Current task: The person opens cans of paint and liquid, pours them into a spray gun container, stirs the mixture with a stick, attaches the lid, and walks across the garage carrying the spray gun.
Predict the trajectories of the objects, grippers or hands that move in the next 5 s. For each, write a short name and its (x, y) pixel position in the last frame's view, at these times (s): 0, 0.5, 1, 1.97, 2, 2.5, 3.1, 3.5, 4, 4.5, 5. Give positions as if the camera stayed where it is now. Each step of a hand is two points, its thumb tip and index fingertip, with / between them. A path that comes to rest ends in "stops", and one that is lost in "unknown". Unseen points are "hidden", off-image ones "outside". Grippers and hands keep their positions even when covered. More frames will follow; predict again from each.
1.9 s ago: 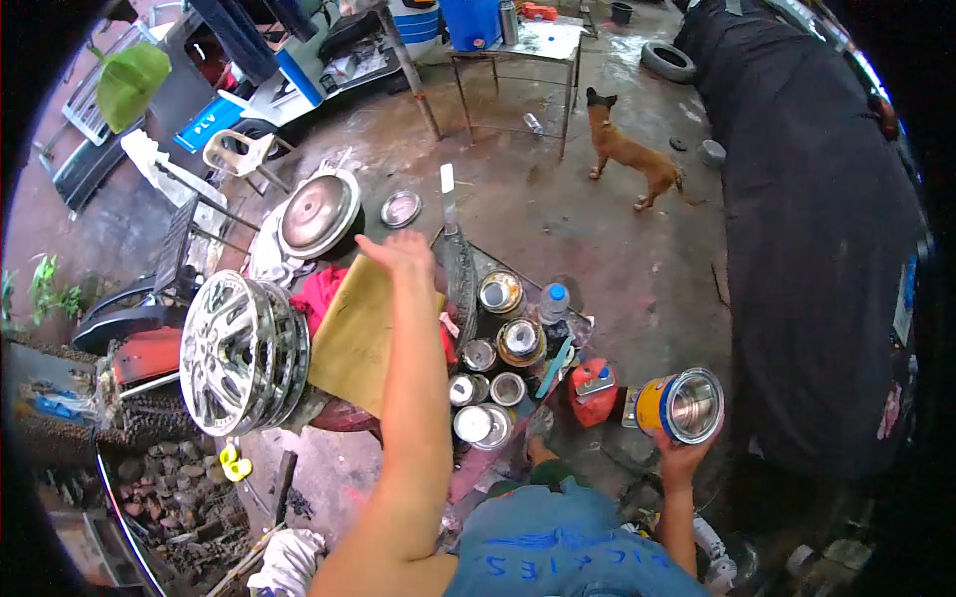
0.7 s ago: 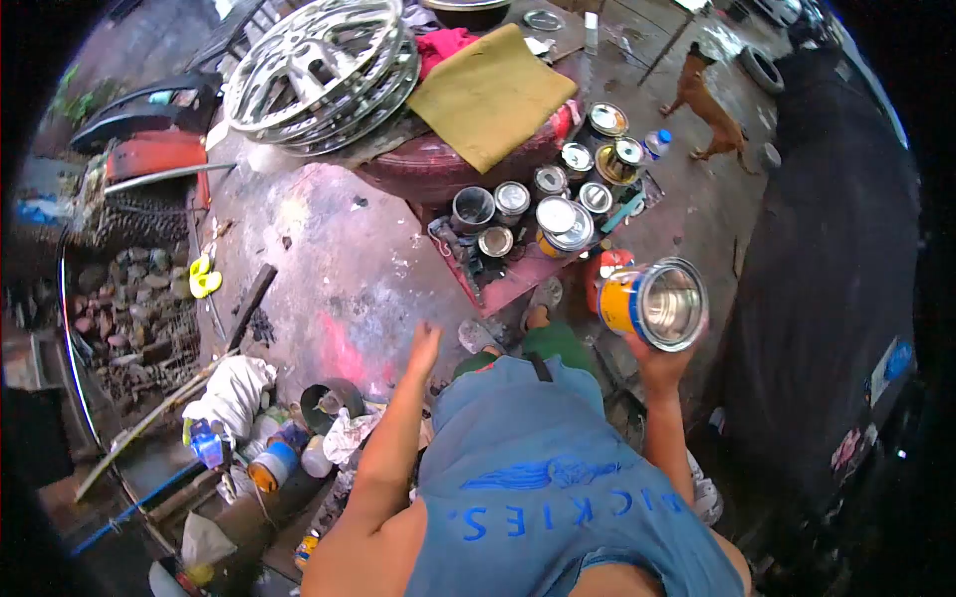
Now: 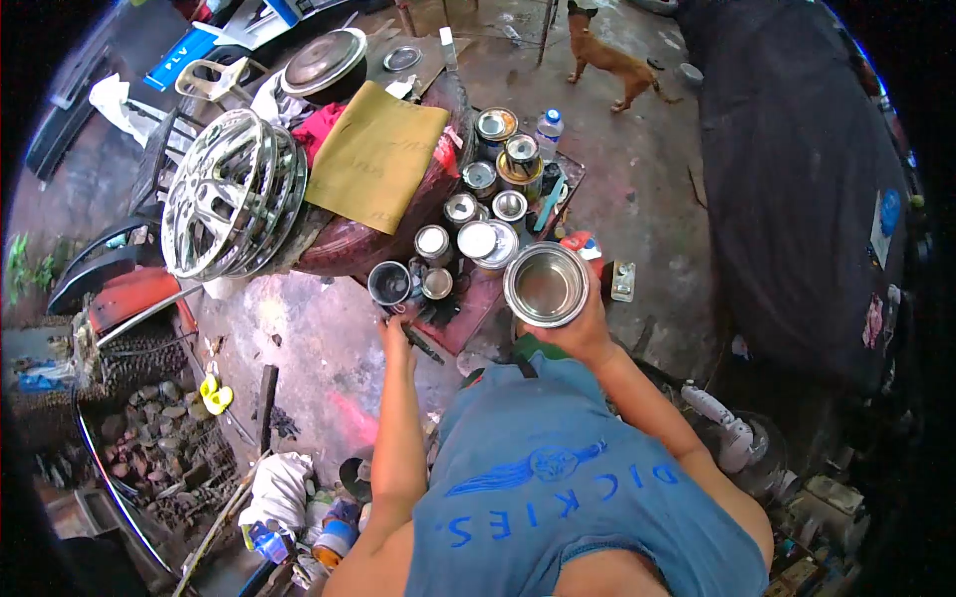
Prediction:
large yellow and blue paint can: (547, 287) (524, 295) (522, 305) (526, 301) (526, 301) (523, 300) (520, 304) (517, 304) (513, 301) (510, 299) (518, 278)
spray gun with metal cup: (391, 293) (386, 347) (388, 368) (390, 359) (392, 357) (391, 356) (384, 365) (380, 367) (380, 361) (381, 356) (393, 336)
left hand: (400, 315)/(394, 311) (418, 359)/(400, 329) (442, 362)/(423, 330) (455, 352)/(435, 322) (455, 351)/(435, 322) (454, 351)/(437, 321) (454, 354)/(435, 323) (452, 355)/(433, 323) (451, 352)/(433, 321) (452, 350)/(433, 321) (449, 339)/(441, 313)
right hand: (528, 329)/(576, 254) (514, 340)/(549, 253) (527, 350)/(546, 262) (544, 340)/(541, 254) (544, 339)/(541, 254) (542, 340)/(542, 253) (544, 340)/(536, 258) (542, 340)/(532, 259) unknown

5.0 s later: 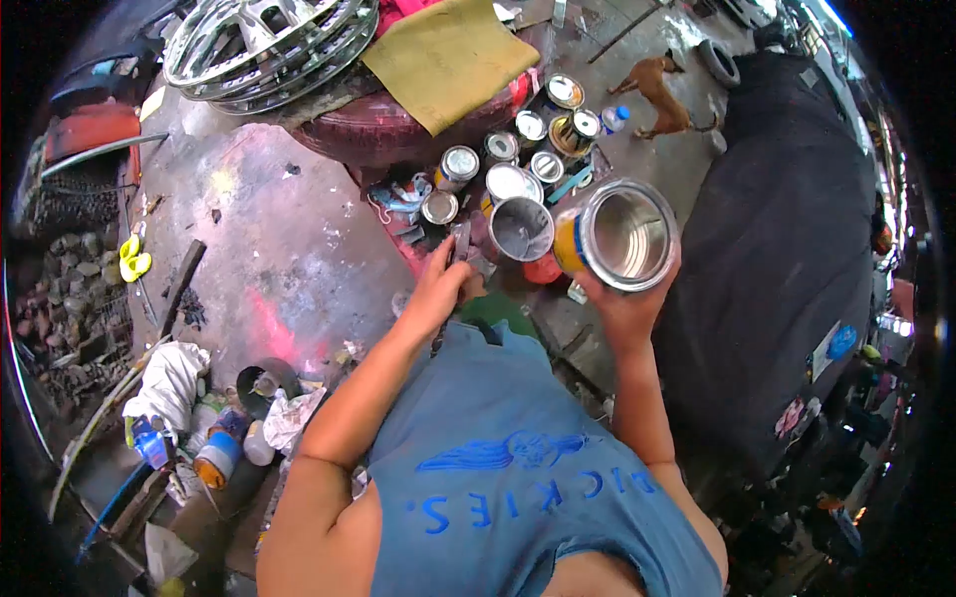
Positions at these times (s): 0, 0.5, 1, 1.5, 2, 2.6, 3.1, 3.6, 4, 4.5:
large yellow and blue paint can: (617, 236) (516, 253) (436, 247) stops
spray gun with metal cup: (508, 233) (382, 241) (343, 287) (371, 269) (351, 240) (350, 266) (382, 252) (389, 229) (398, 218) (402, 220)
left hand: (467, 267)/(456, 238) (366, 285)/(367, 264) (341, 321)/(343, 307) (365, 305)/(366, 290) (346, 283)/(348, 274) (376, 299)/(377, 295) (414, 281)/(412, 282) (419, 260)/(410, 259) (426, 250)/(421, 247) (430, 251)/(425, 250)
right hand: (570, 279)/(667, 224) (488, 285)/(542, 234) (426, 272)/(464, 223) (438, 279)/(474, 230) (560, 251)/(573, 234) outside outside outside (553, 20)/(562, 19) (575, 23)/(585, 23)

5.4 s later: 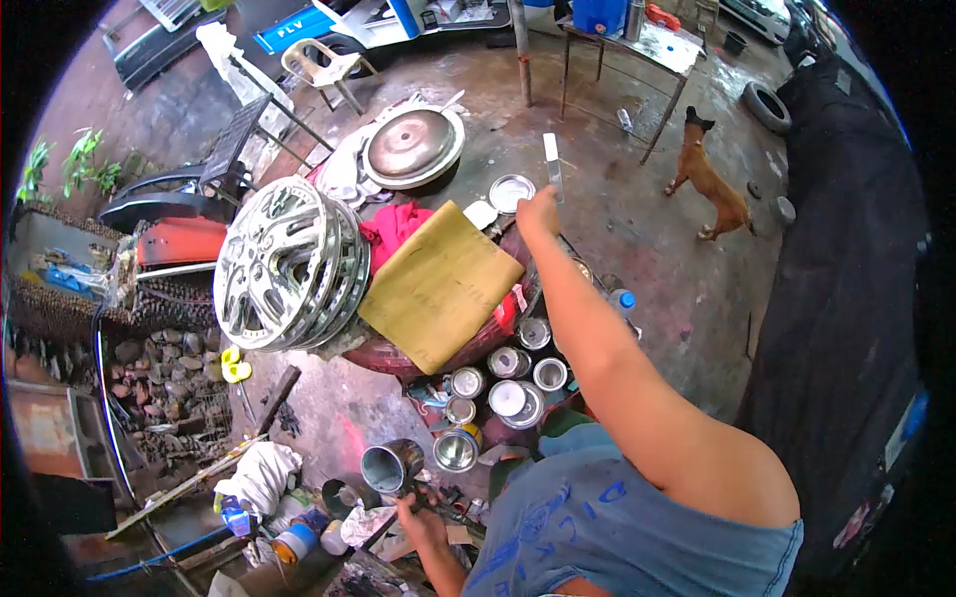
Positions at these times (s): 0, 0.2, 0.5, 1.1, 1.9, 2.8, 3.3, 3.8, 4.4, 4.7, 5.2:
spray gun with metal cup: (391, 470) (388, 475) (385, 477) (373, 505) (376, 508) (387, 495) (422, 487) (500, 486) (520, 508) (522, 509) (534, 508)
round metal paint can lid: (511, 193) (518, 192) (531, 173) (428, 449) (455, 450) stops
small blue-labelled can: (550, 375) (550, 375) (550, 375) (550, 375) (550, 375) (556, 383) (601, 449) (592, 527) (549, 557) stops
left hand: (410, 496)/(410, 487) (403, 500)/(406, 491) (402, 501)/(400, 489) (381, 531)/(380, 522) (382, 533)/(383, 523) (390, 520)/(393, 512) (415, 515)/(415, 492) (467, 511)/(468, 476) (482, 534)/(478, 485) (488, 535)/(483, 484) (502, 531)/(493, 480)
right hand: (528, 200)/(544, 195) (530, 194)/(546, 190) (543, 167)/(552, 155) (449, 459)/(443, 454) (524, 448)/(531, 431) (551, 397)/(565, 367) (594, 452)/(621, 433) (595, 528)/(612, 510) (579, 560)/(558, 549) (588, 563)/(550, 549) (593, 568)/(539, 553)

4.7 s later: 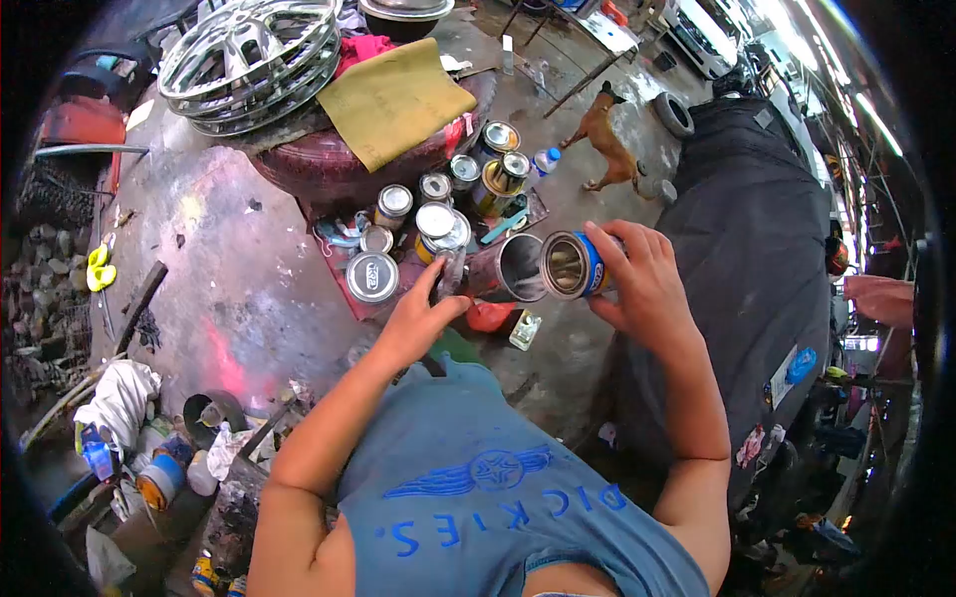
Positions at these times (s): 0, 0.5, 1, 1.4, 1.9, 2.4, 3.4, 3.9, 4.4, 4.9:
spray gun with metal cup: (499, 270) (512, 269) (514, 271) (507, 275) (504, 277) (521, 247) (389, 208) (419, 203) (497, 291) (476, 322)
small blue-labelled can: (574, 264) (584, 262) (579, 259) (559, 263) (554, 263) (611, 234) (472, 216) stops
left hand: (465, 301)/(440, 260) (478, 299)/(452, 255) (483, 296)/(451, 256) (481, 300)/(448, 259) (480, 299)/(448, 261) (490, 269)/(462, 247) (388, 246)/(374, 233) (414, 240)/(401, 219) (493, 308)/(485, 289) (479, 323)/(467, 316)
right hand: (604, 297)/(590, 228) (615, 294)/(586, 224) (618, 280)/(565, 227) (605, 287)/(540, 234) (595, 289)/(542, 237) (603, 271)/(631, 208) (471, 231)/(489, 202) (517, 313)/(543, 297) (515, 351)/(540, 354) (522, 323)/(544, 327)

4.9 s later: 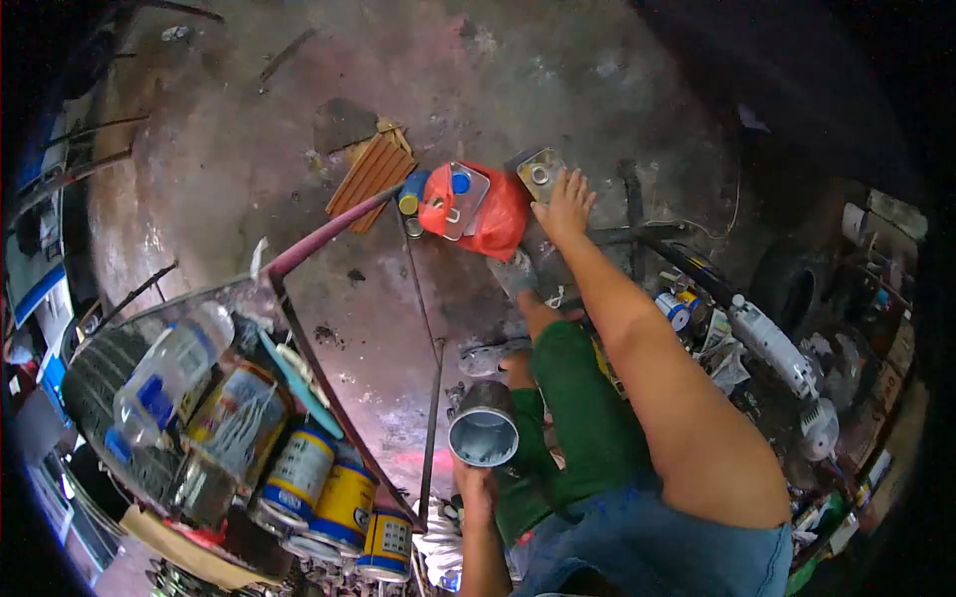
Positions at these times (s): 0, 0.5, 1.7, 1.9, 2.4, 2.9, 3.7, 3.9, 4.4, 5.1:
spray gun with metal cup: (482, 428) (482, 402) (594, 490) (602, 479) (610, 451) (619, 421) (495, 382) (496, 396) (514, 546) outside
rectangular metal thinner tin: (544, 176) (572, 188) (694, 583) (699, 583) (707, 570) (716, 555) (552, 173) (544, 184) (560, 211) (560, 211)
left hand: (482, 457)/(467, 426) (479, 437)/(448, 399) (558, 504)/(502, 460) (566, 495)/(509, 450) (570, 474)/(511, 421) (574, 452)/(516, 395) (490, 410)/(460, 375) (492, 421)/(458, 387) (500, 583)/(456, 535) outside
right hand: (538, 205)/(567, 168) (578, 229)/(585, 174) outside/(637, 579) outside/(641, 567) unknown

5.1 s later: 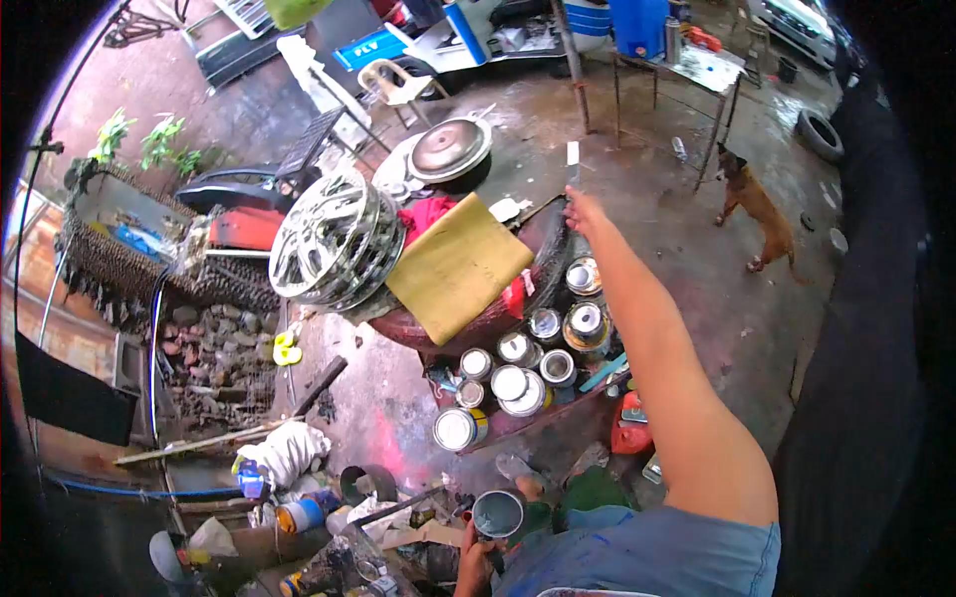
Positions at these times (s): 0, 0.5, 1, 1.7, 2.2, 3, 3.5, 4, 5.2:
spray gun with metal cup: (496, 518) (506, 505) (516, 489) (473, 514) (468, 518) (461, 522) (458, 522) stops
flat metal stirring stick with white tip: (574, 170) (634, 164) (518, 540) (430, 555) (421, 552) (417, 553) (422, 557) (413, 557) (404, 551)
left hand: (488, 544)/(486, 517) (489, 532)/(488, 502) (482, 505)/(490, 473) (442, 524)/(451, 498) (436, 524)/(442, 514) (431, 528)/(438, 519) (431, 530)/(438, 523) (425, 529)/(433, 522) (422, 526)/(431, 516)
right hand: (564, 184)/(567, 195) (658, 212)/(657, 215) (566, 554)/(572, 548) (441, 557)/(445, 553) (437, 557)/(437, 553) (436, 557)/(437, 555) (439, 560)/(439, 555) (430, 562)/(431, 559) (421, 555)/(419, 552)

